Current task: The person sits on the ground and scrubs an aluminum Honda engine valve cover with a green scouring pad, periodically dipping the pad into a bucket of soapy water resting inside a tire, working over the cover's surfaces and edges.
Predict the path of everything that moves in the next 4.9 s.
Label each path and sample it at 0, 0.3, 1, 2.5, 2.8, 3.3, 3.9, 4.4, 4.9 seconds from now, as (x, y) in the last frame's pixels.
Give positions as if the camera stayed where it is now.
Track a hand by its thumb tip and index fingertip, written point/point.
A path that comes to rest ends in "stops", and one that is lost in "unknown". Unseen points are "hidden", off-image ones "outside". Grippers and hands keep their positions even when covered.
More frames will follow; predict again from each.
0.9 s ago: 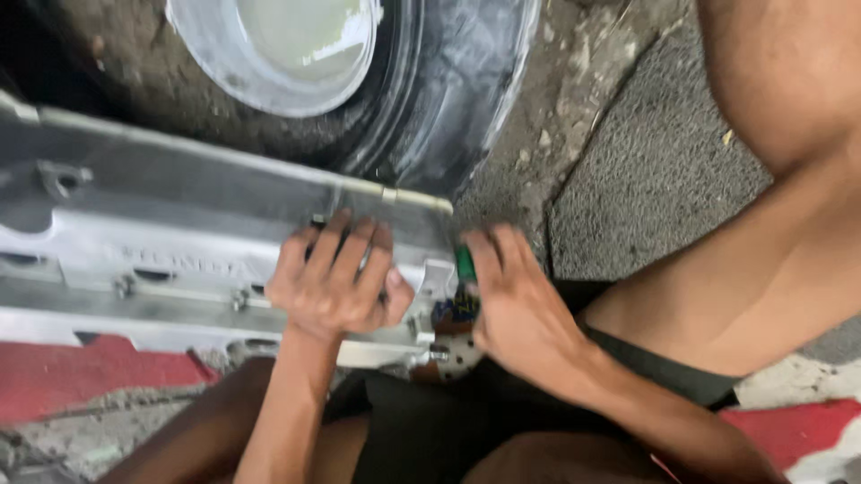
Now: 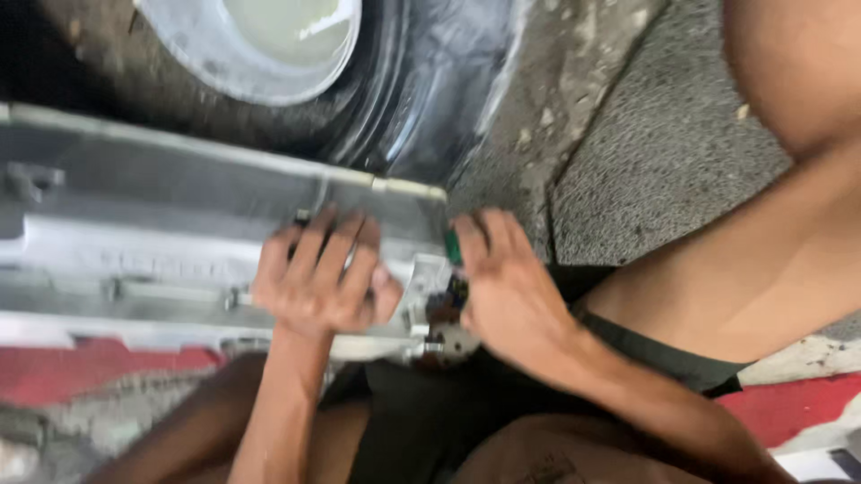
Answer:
aluminum Honda valve cover: (151, 277) (151, 270) (147, 271) (134, 250) (136, 239) (140, 224) stops
green scouring pad: (453, 246) (454, 263) (468, 230) (517, 197) (483, 195) (481, 187) (483, 188) (485, 178) (491, 167)
left hand: (375, 252)/(367, 219) (374, 254)/(367, 223) (371, 255)/(365, 224) (381, 194)/(367, 196) (387, 184)/(370, 190) (396, 174)/(373, 184) (399, 171)/(377, 175) (398, 174)/(374, 178) (393, 176)/(373, 178)
right hand: (473, 298)/(457, 221) (480, 310)/(464, 234) (495, 259)/(459, 215) (523, 215)/(508, 180) (506, 221)/(484, 174) (507, 212)/(483, 166) (507, 212)/(481, 167) (500, 217)/(487, 170) (502, 203)/(499, 152)

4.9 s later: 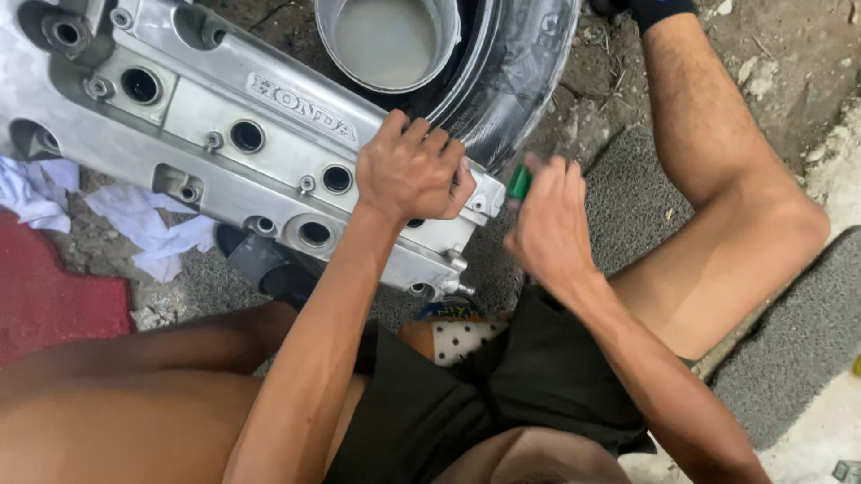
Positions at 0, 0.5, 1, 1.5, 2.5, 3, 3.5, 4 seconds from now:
green scouring pad: (518, 184) (510, 179) (509, 177) (552, 162) (513, 181) (515, 177) stops
right hand: (519, 218)/(529, 170) (517, 224)/(520, 168) (510, 219)/(521, 164) (556, 187)/(566, 148) (526, 208)/(526, 160) (530, 209)/(530, 158) (527, 202)/(532, 156) (527, 200)/(532, 154)

